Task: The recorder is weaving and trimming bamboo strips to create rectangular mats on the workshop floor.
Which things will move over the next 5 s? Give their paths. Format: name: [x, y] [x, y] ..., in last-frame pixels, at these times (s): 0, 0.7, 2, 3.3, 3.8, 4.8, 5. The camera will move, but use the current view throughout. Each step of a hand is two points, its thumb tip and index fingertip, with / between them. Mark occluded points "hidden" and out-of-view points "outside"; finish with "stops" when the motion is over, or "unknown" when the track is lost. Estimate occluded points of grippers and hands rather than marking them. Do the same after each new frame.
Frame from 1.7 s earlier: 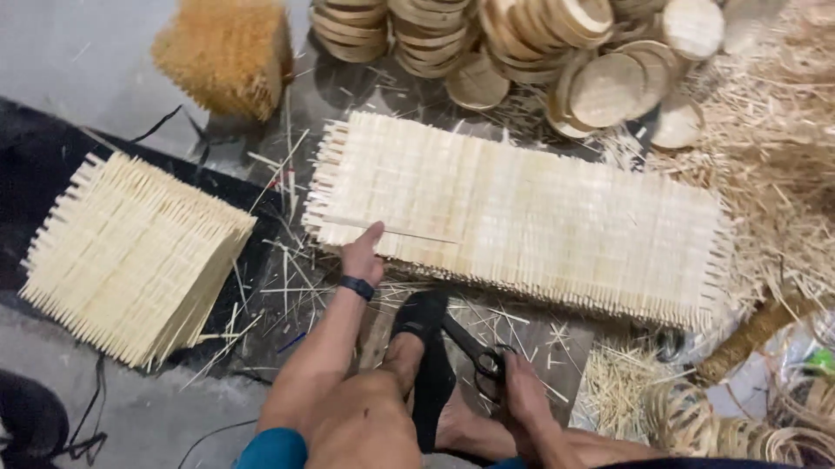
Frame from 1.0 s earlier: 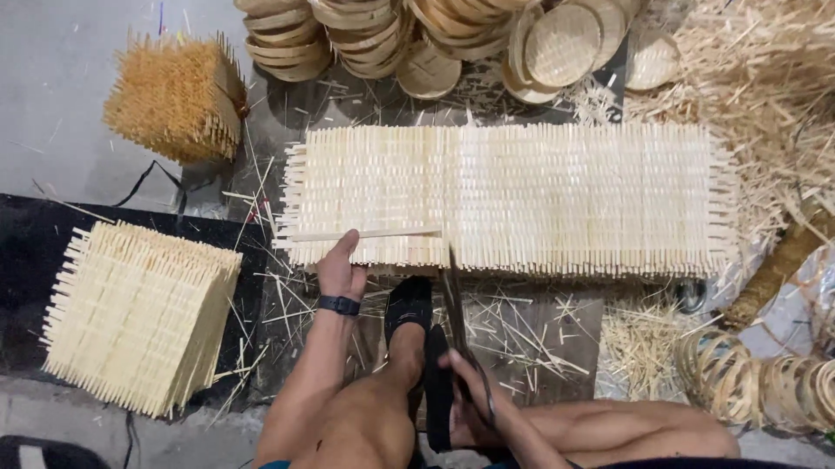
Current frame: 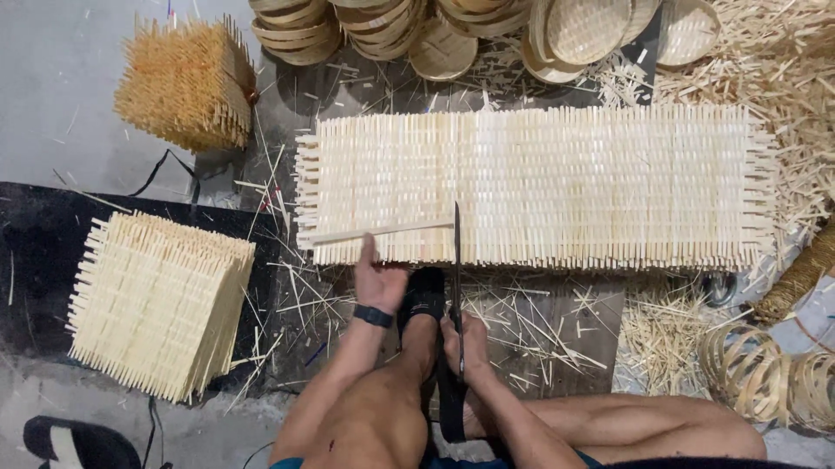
large black scissors: [458, 297] [461, 274] [463, 246] [481, 277] [462, 331] [477, 331] [477, 331]
thin bamboo measuring stick: [381, 231] [385, 230] [375, 241] [335, 250] [418, 259] [503, 267] [487, 286]
square woven bamboo piece: hidden hidden hidden [337, 186] [397, 187] [158, 290] [162, 284]
left hand: [373, 238]/[381, 233] [414, 227]/[419, 229] [408, 235]/[416, 230] [368, 252]/[377, 240] [394, 294]/[388, 303] [143, 350]/[131, 342] [151, 344]/[144, 344]
right hand: [445, 318]/[449, 331] [448, 292]/[453, 310] [448, 276]/[447, 291] [464, 311]/[484, 322] [457, 330]/[476, 305] [529, 304]/[532, 301] [514, 318]/[519, 310]

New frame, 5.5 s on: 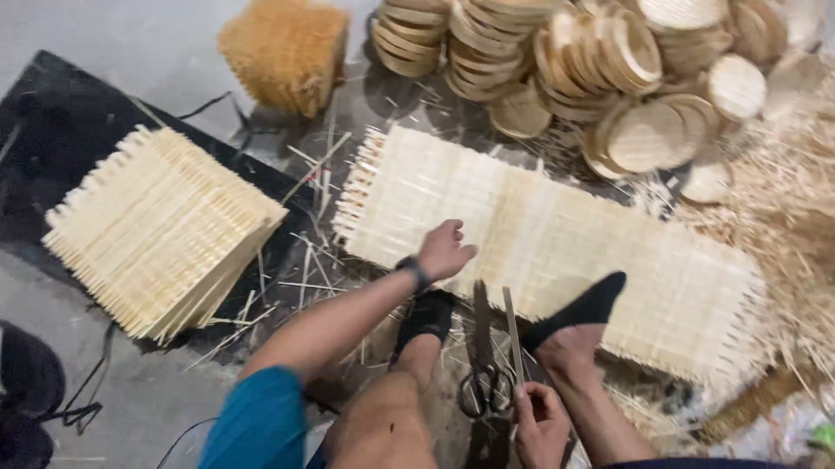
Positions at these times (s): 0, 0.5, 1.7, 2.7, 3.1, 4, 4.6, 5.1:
large black scissors: [484, 362] [484, 362] [484, 362] [484, 362] [501, 402] [500, 350] [494, 351] [500, 321]
thin bamboo measuring stick: [514, 341] [523, 370] [440, 269] [457, 260] [470, 244] [443, 249] [450, 253] [439, 265]
woven bamboo mat: [620, 274] [655, 283] [526, 276] [540, 269] [539, 253] [514, 248] [523, 250] [511, 248]
left hand: [475, 247]/[459, 224] [532, 264]/[522, 240] [404, 254]/[401, 225] [424, 242]/[424, 229] [424, 221]/[426, 200] [403, 235]/[404, 218] [475, 323]/[474, 239] [467, 309]/[485, 288]
right hand: [519, 391]/[520, 391] [525, 424]/[526, 424] [476, 288]/[477, 280] [467, 404]/[501, 393] [491, 432]/[495, 411] [476, 361]/[464, 375] [470, 363]/[472, 384] [476, 339]/[475, 367]

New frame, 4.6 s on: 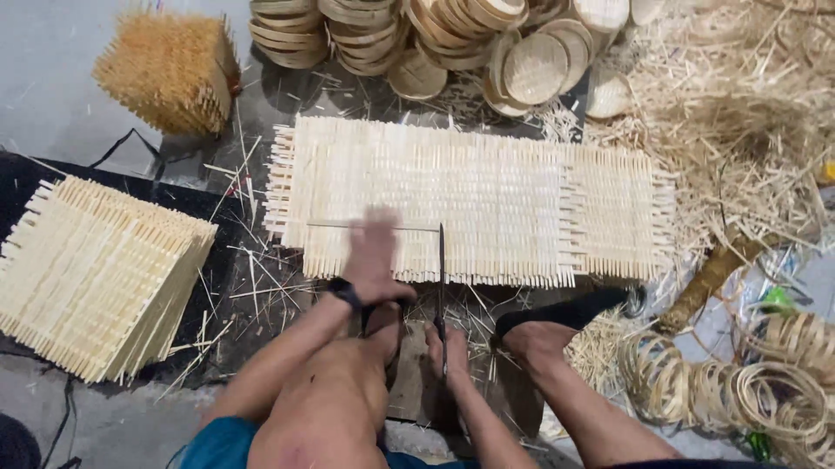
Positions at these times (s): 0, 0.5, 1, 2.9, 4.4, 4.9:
large black scissors: [441, 306] [442, 278] [443, 259] [453, 346] [395, 320] [395, 320]
thin bamboo measuring stick: [373, 225] [370, 240] [365, 242] [360, 239] [374, 275] [206, 280]
woven bamboo mat: [441, 205] [434, 206] [434, 203] [532, 207] [437, 126] outside
square woven bamboo piece: hidden hidden hidden [397, 193] [46, 264] hidden
left hand: [414, 285]/[392, 205] [408, 275]/[419, 251] [408, 273]/[421, 249] [417, 250]/[441, 219] [379, 186]/[368, 178] [97, 287]/[106, 290]
right hand: [427, 326]/[433, 345] [427, 302]/[434, 328] [433, 289]/[434, 298] [495, 311]/[515, 313] unknown

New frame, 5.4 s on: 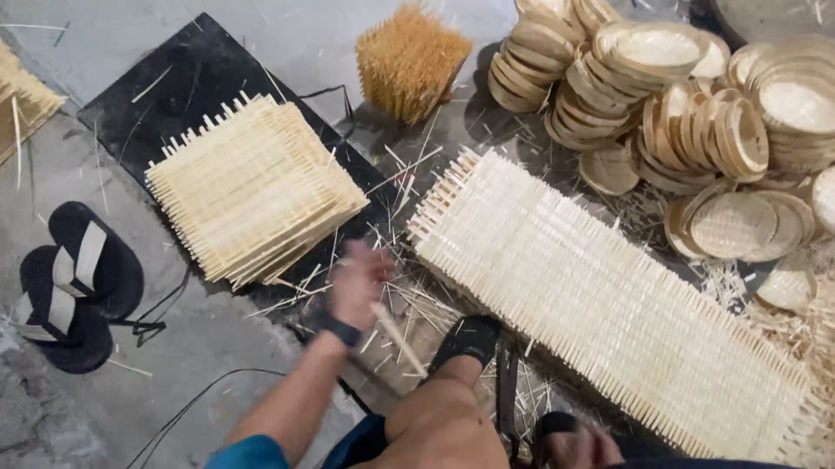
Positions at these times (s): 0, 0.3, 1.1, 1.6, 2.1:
thin bamboo measuring stick: [398, 339] [448, 355] [561, 391] [571, 393] [574, 429]
long woven bamboo mat: [613, 310] [613, 310] [613, 310] [613, 310] [661, 313]
left hand: [355, 247]/[386, 253] [543, 306]/[558, 334] [459, 234]/[434, 193] [466, 222]/[436, 196] [426, 249]/[402, 237]
right hand: [520, 448]/[543, 425] [506, 362]/[513, 345] [547, 409]/[542, 411] [552, 402]/[548, 408] [601, 393]/[592, 395]

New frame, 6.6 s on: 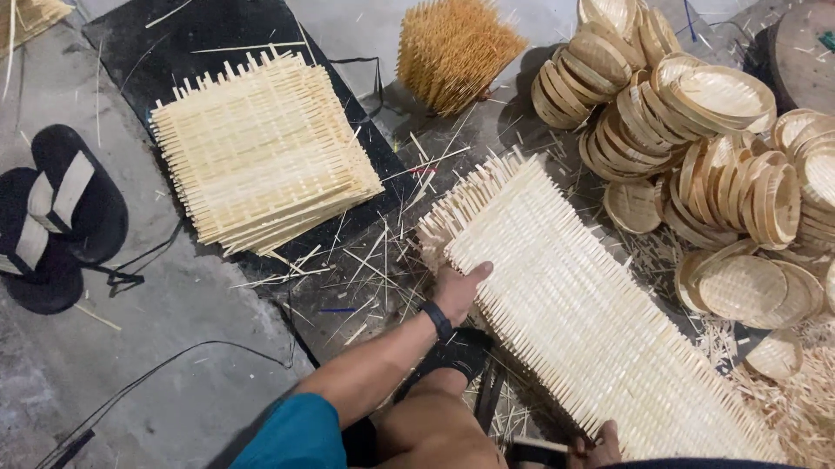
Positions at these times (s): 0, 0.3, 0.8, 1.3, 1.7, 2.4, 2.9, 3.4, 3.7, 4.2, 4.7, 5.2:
large black scissors: [489, 397] [489, 397] [489, 397] [489, 397] [489, 397] [479, 460] [529, 449] [530, 401] [523, 394] [542, 387] [557, 371] [563, 349]
thin bamboo measuring stick: [538, 444] [551, 430] [581, 397] [478, 266] [473, 270] [480, 276] [484, 281] [478, 282] [482, 281] [480, 281] [478, 290] [482, 285]
long woven bamboo mat: [603, 332] [612, 340] [620, 358] [603, 338] [602, 347] [623, 374] [638, 391] [629, 381] [622, 370] [613, 375] [624, 387] [632, 385]
left hand: [489, 270]/[484, 267] [509, 280]/[503, 259] [521, 287]/[511, 267] [473, 279]/[475, 274] [475, 273]/[473, 273] [477, 270]/[473, 267] [478, 269]/[474, 264] [472, 271]/[465, 271] [470, 281]/[467, 277] [500, 303]/[491, 310] [493, 313]/[488, 318] [496, 312]/[492, 317]
right hand: [616, 446]/[598, 448] [592, 437]/[570, 444] [579, 428]/[584, 408] [501, 290]/[501, 280] [486, 285]/[491, 276] outside [479, 424]/[451, 422] [479, 387]/[462, 405] [471, 386]/[461, 399] [493, 373]/[472, 385] [498, 362]/[481, 368] [505, 348]/[486, 357]

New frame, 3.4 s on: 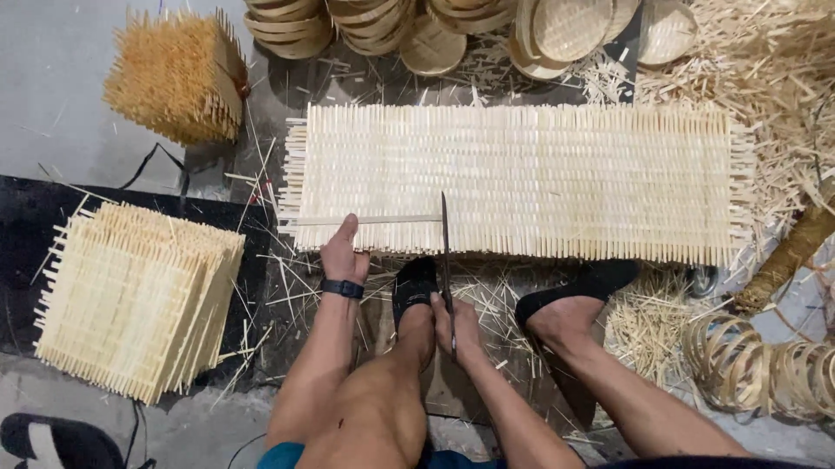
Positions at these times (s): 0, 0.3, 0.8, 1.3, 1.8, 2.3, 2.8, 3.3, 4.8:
large black scissors: [447, 280] [441, 279] [439, 264] [449, 237] [451, 210] [450, 240] [448, 202] [449, 174] hidden
thin bamboo measuring stick: [369, 219] [370, 216] [369, 218] [373, 226] [371, 219] [374, 231] [370, 234] [372, 231] [445, 236]
long woven bamboo mat: [518, 182] [505, 181] [509, 188] [523, 189] [526, 182] [527, 192] [563, 188] stops
square woven bamboo piece: hidden hidden hidden hidden hidden hidden [374, 193] [375, 189] [164, 250]
left hand: [351, 219]/[355, 221] [357, 227]/[361, 223] [396, 219]/[403, 227] [399, 231]/[404, 236] [400, 228]/[407, 232] [397, 230]/[404, 225] [395, 235]/[404, 229] [395, 229]/[402, 221] [165, 336]/[138, 317]
right hand: [435, 295]/[439, 317] [433, 298]/[439, 313] [434, 275]/[435, 296] [438, 261]/[431, 278] [442, 242]/[436, 262] [444, 257]/[446, 283] [439, 243]/[444, 250] [445, 205]/[441, 219] [436, 301]/[440, 292]

